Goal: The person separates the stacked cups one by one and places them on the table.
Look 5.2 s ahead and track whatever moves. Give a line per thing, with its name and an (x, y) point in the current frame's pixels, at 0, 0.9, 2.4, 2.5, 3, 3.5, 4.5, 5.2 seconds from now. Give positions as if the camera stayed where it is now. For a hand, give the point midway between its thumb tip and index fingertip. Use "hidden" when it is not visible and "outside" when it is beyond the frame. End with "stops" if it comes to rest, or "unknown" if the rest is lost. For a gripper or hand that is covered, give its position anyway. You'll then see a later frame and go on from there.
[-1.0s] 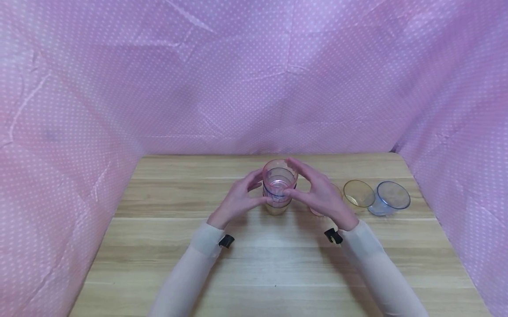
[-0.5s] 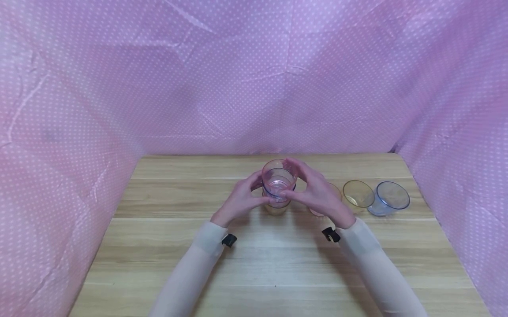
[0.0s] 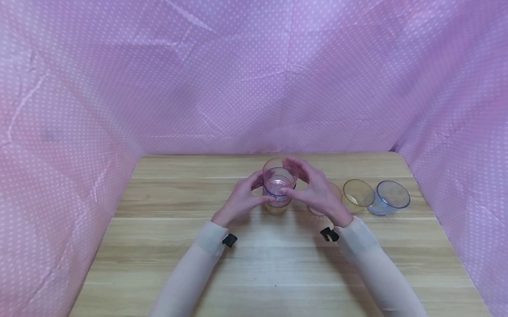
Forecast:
pink transparent cup: (279, 179) (287, 171) (325, 178) (329, 180) (348, 187) (357, 191) (380, 203) (395, 212)
right hand: (282, 175) (292, 170) (331, 179) (334, 181) (352, 189) (363, 194) (387, 207) (403, 217)

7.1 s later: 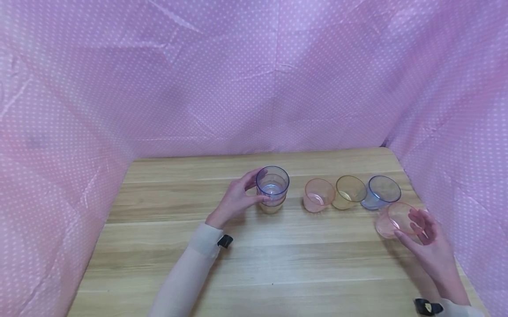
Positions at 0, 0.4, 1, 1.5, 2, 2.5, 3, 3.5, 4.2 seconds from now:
right hand: (408, 224) (409, 222) (424, 222) (398, 209) (354, 195) (322, 189) (300, 185) (284, 182) (275, 182)

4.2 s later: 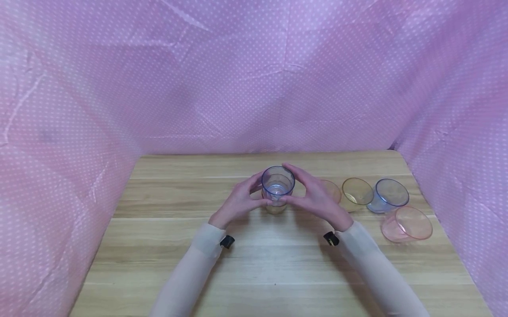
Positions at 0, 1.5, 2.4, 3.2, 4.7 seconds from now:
blue transparent cup: (278, 184) (278, 184) (284, 177) (300, 175) (342, 190)
right hand: (281, 183) (281, 182) (288, 177) (306, 176) (349, 194)

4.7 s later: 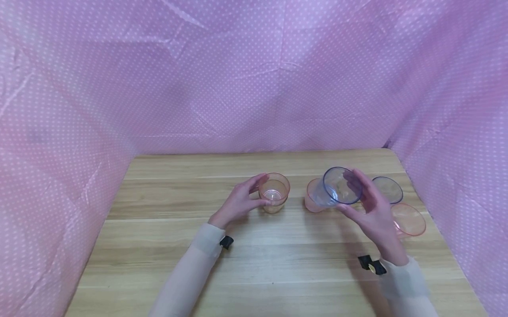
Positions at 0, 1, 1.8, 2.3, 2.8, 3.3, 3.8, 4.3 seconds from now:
blue transparent cup: (338, 188) (359, 205) (361, 219) stops
right hand: (345, 191) (368, 209) (368, 221) (370, 223) (369, 223) (369, 223) (370, 222) (374, 221)

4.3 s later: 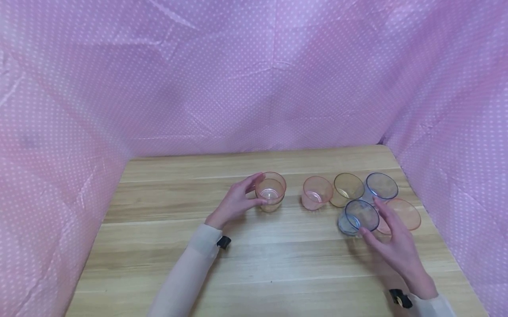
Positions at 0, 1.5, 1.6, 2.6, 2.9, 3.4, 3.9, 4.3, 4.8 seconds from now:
left hand: (264, 189) (258, 186) (255, 187) (244, 194) (244, 195) (249, 197) (259, 196) stops
right hand: (369, 218) (298, 192) (294, 192) (271, 187) (270, 187) (270, 189) stops

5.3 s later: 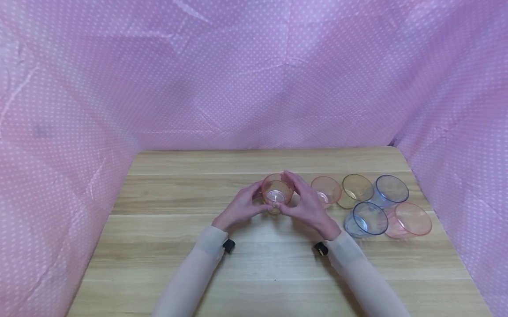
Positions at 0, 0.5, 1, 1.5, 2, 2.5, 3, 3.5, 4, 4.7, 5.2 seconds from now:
pink transparent cup: (277, 192) (277, 191) (277, 191) (278, 188) (291, 185) (298, 187) (307, 194) (316, 204) (321, 215) (322, 223) (326, 224)
right hand: (278, 190) (277, 190) (276, 189) (279, 186) (291, 184) (298, 188) (309, 195) (317, 204) (322, 216) (322, 225) (327, 226)

